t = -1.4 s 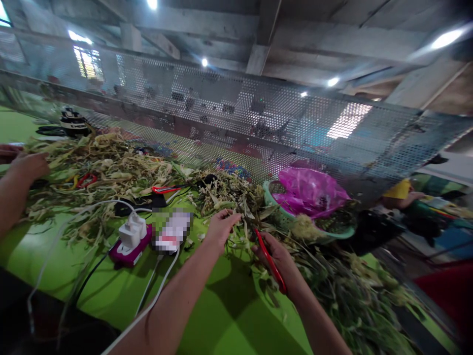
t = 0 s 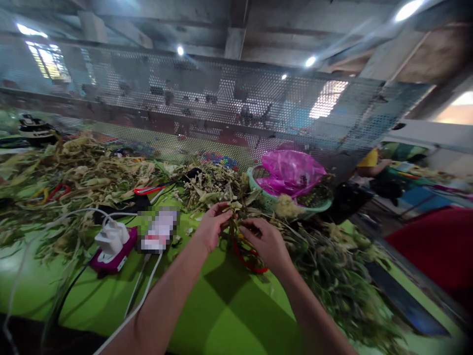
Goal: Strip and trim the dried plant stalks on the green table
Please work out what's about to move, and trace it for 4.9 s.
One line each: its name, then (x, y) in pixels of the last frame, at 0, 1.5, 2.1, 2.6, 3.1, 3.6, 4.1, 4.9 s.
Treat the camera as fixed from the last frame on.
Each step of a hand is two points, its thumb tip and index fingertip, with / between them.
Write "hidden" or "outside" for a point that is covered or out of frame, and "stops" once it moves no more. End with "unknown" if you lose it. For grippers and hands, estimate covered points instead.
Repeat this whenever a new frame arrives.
dried plant stalk: (236, 216) (246, 217) (246, 220) (239, 218) (238, 218) (239, 218) (236, 216) (234, 221)
left hand: (234, 212)/(227, 204) (248, 228)/(245, 225) (250, 230)/(247, 224) (241, 220)/(232, 211) (239, 223)/(231, 212) (238, 224)/(233, 213) (233, 228)/(233, 219) (234, 225)/(228, 220)
right hand: (243, 227)/(242, 226) (253, 220)/(253, 221) (252, 221)/(253, 225) (240, 229)/(244, 227) (239, 229)/(243, 227) (246, 228)/(248, 228) (242, 229)/(243, 228) (235, 238)/(237, 230)

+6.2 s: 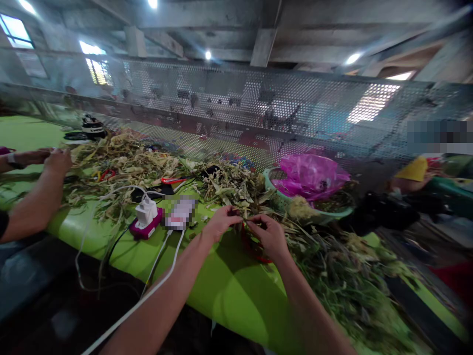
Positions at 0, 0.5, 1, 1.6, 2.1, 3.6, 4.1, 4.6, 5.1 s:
right hand: (248, 222)/(249, 223) (249, 220)/(250, 222) (247, 222)/(250, 225) (251, 219)/(257, 223) (247, 225)/(250, 224) (252, 217)/(253, 216) (252, 217)/(254, 217) (254, 216)/(255, 216) (255, 216)/(259, 214)

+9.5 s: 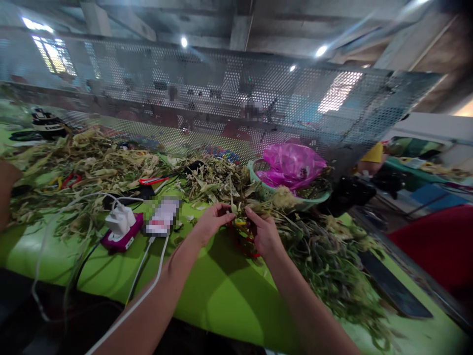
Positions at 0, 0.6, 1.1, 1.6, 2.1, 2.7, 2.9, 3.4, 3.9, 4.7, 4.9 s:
left hand: (237, 214)/(233, 209) (227, 214)/(228, 210) (236, 215)/(231, 211) (236, 215)/(231, 214) (236, 217)/(232, 212) (238, 217)/(231, 213) (237, 217)/(233, 212) (232, 216)/(230, 216) (233, 218)/(230, 220) (234, 214)/(229, 213) (233, 211)/(230, 212)
right hand: (246, 209)/(246, 209) (252, 207)/(260, 190) (238, 214)/(238, 208) (239, 214)/(238, 208) (239, 213)/(241, 213) (239, 214)/(241, 214) (242, 212)/(243, 212) (236, 218)/(241, 208) (237, 215)/(243, 210) (233, 219)/(237, 208) (234, 217)/(235, 216)

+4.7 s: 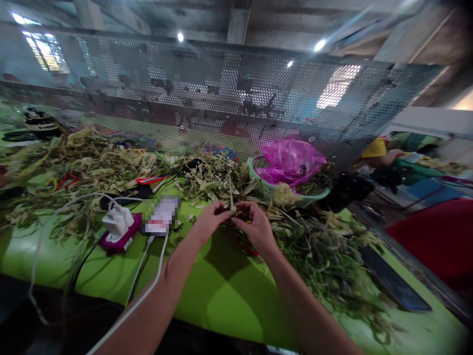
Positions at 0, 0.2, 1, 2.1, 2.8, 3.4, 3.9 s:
dried plant stalk: (233, 207) (232, 207) (232, 207) (232, 209) (220, 228) stops
left hand: (234, 212)/(229, 211) (233, 210)/(229, 210) (234, 212)/(231, 211) (230, 208)/(226, 207) (218, 228)/(212, 227) (215, 229)/(211, 228) (216, 230)/(212, 231)
right hand: (233, 218)/(237, 206) (234, 216)/(235, 214) (233, 215)/(235, 218) (235, 216)/(234, 215) (273, 253)/(269, 246) (264, 256)/(259, 251) (267, 257)/(262, 253)

